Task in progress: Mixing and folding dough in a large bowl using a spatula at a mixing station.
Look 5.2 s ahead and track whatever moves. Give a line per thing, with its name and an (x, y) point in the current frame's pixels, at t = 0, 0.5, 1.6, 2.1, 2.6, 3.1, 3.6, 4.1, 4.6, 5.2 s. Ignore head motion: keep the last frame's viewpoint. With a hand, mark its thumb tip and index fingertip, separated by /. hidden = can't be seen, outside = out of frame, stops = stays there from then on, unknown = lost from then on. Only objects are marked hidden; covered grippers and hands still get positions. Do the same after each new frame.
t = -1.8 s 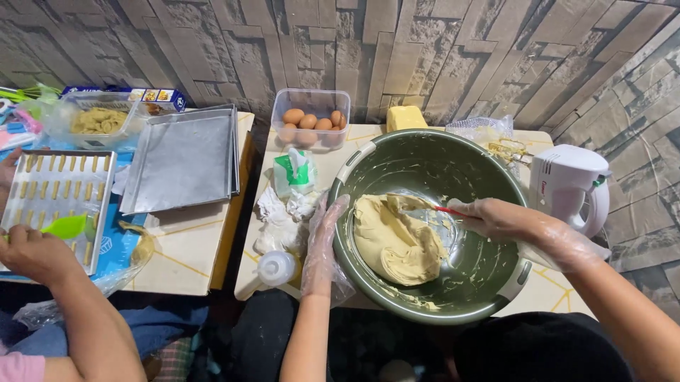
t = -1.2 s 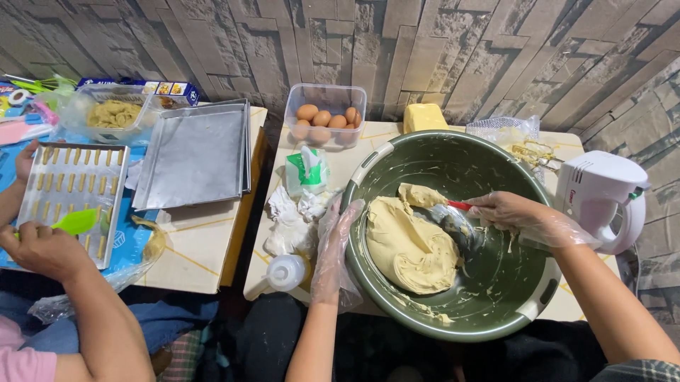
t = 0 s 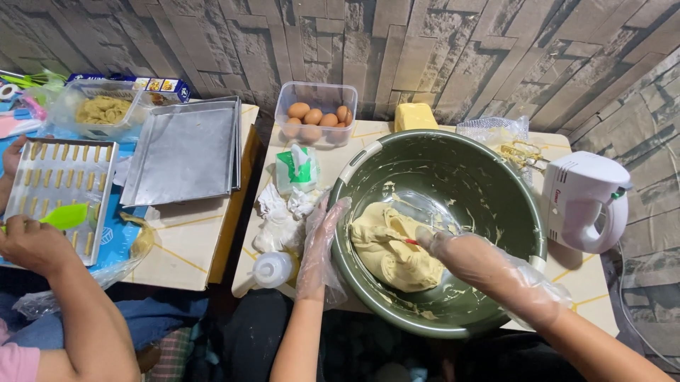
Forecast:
red-handled spatula: (407, 239) (467, 211) (410, 206) (425, 215) (439, 192) (414, 207) (462, 212) (440, 198) (433, 196) (407, 212)
left hand: (306, 226)/(332, 196) (340, 201)/(327, 184) (354, 189)/(336, 183) (288, 227)/(326, 211) (312, 254)/(332, 214) (315, 256)/(338, 223) (358, 230)/(328, 199) (363, 233)/(330, 212) (362, 233)/(330, 214) (362, 225)/(330, 209)
right hand: (418, 231)/(433, 242) (495, 233)/(487, 215) (436, 217)/(428, 208) (456, 233)/(440, 213) (483, 206)/(452, 202) (443, 218)/(429, 204) (496, 207)/(481, 191) (465, 202)/(464, 188) (460, 200)/(457, 195) (446, 223)/(434, 218)

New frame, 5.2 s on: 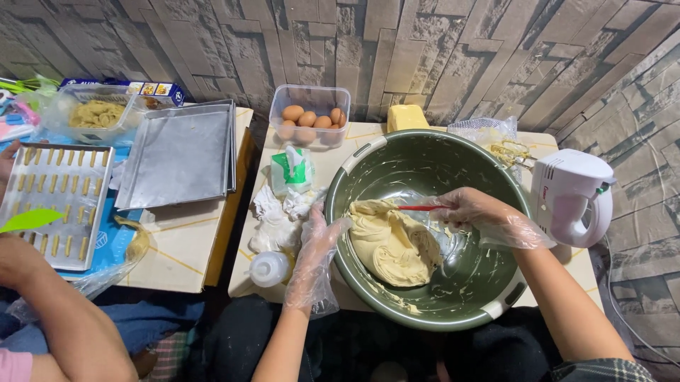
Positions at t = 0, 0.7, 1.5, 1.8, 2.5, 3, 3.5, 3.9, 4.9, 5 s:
red-handled spatula: (401, 208) (406, 220) (408, 202) (408, 205) (408, 199) (396, 209) (401, 209) (396, 214) (485, 210) (485, 209)
left hand: (357, 220)/(326, 206) (337, 210)/(314, 199) (367, 196)/(348, 189) (360, 195)/(341, 188) (328, 194)/(307, 163) (326, 201)/(344, 178) (334, 198)/(310, 171) (352, 183)/(337, 170) (301, 207)/(330, 176) (353, 189)/(337, 178)
right hand: (439, 217)/(427, 213) (452, 229)/(451, 225) (452, 218)/(444, 206) (435, 213)/(435, 206) (426, 205)/(423, 201) (411, 210)/(408, 204) (419, 208)/(417, 206) (411, 214)/(406, 210) (514, 230)/(506, 216) (509, 230)/(507, 225)

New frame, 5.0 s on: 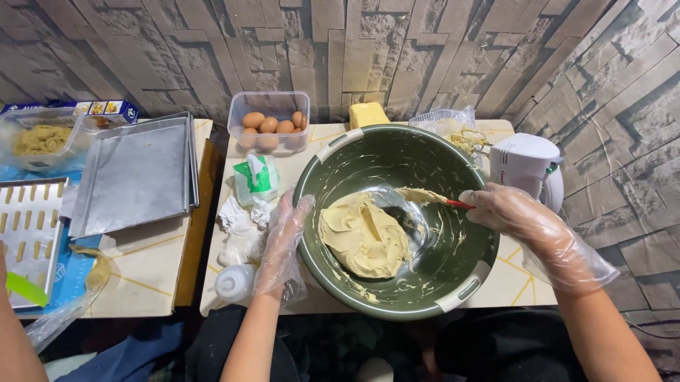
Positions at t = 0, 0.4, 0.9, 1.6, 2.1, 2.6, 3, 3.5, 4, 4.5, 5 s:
red-handled spatula: (446, 201) (439, 201) (414, 198) (450, 192) (431, 190) (452, 189) (435, 205) (459, 201) (456, 210) (439, 213) (440, 198)
left hand: (310, 195)/(297, 185) (315, 196)/(300, 189) (316, 196)/(303, 190) (309, 193)/(305, 185) (319, 195)/(304, 189) (315, 194)/(299, 186) (287, 227)/(297, 187) (304, 193)/(294, 183) (320, 194)/(304, 189) stops
right hand: (470, 219)/(469, 214) (453, 207)/(448, 190) (407, 203)/(392, 188) (471, 164)/(477, 148) (447, 166)/(437, 176) (460, 167)/(456, 183) (474, 214)/(454, 199) (475, 174)/(470, 197) (478, 179)/(461, 194) (451, 182)/(440, 197) (465, 173)/(452, 188)

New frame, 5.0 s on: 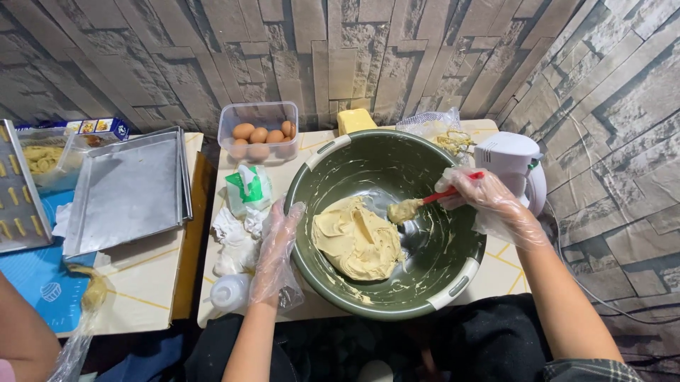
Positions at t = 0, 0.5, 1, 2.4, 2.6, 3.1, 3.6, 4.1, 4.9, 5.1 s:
red-handled spatula: (425, 201) (418, 189) (389, 192) (353, 242) (356, 246) (395, 226) (429, 213) (422, 216) (378, 213) (370, 212)
right hand: (447, 175)/(436, 190) (435, 165)/(428, 183) (405, 176)/(397, 192) (359, 277)/(353, 265) (353, 287)/(354, 275) (407, 222)/(403, 226) (448, 193)/(443, 207) (450, 204)/(457, 223) (397, 224)/(395, 227) (388, 226)/(382, 225)

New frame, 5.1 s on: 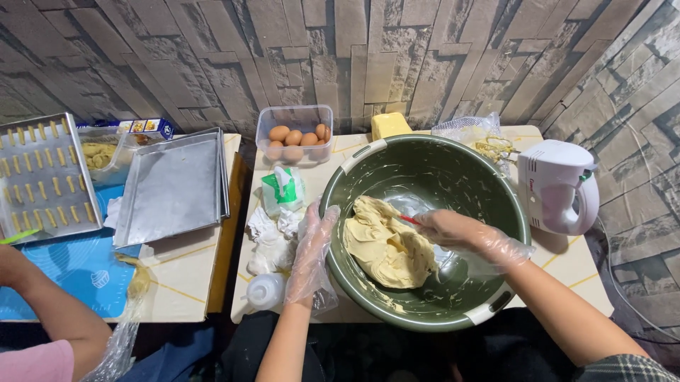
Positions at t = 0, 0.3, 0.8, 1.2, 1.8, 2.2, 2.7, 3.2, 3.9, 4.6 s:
red-handled spatula: (404, 218) (391, 241) (475, 251) (469, 264) (402, 272) (385, 237) (389, 230) (394, 226) (411, 234) (391, 231)
right hand: (422, 233)/(415, 231) (425, 265)/(407, 251) (543, 238)/(525, 234) (510, 246)/(505, 250) (429, 279)/(433, 283) (405, 243)/(410, 248) (406, 239)/(413, 227) (428, 237)/(422, 229) (429, 253)/(441, 266) (412, 242)/(405, 235)

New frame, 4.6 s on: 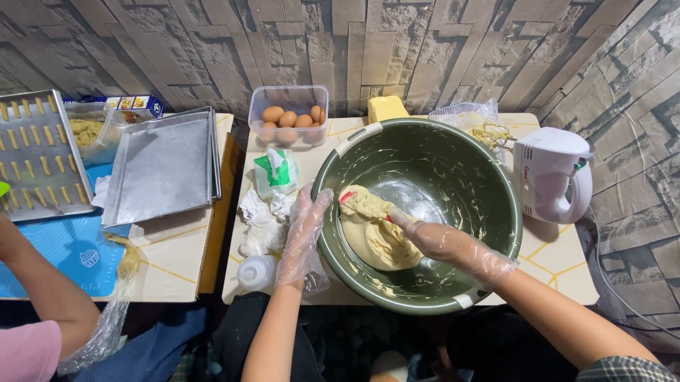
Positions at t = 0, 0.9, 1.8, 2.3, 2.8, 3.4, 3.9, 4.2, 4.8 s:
red-handled spatula: (385, 215) (431, 232) (419, 240) (392, 204) (391, 193) (378, 215) (412, 257) (434, 225) (388, 226)
right hand: (405, 226)/(398, 219) (469, 253)/(447, 233) (449, 246)/(439, 235) (426, 222)/(420, 211) (410, 200)/(407, 196) (394, 221)/(389, 214) (437, 265)/(425, 256) (486, 224)/(466, 212) (405, 229)/(408, 243)

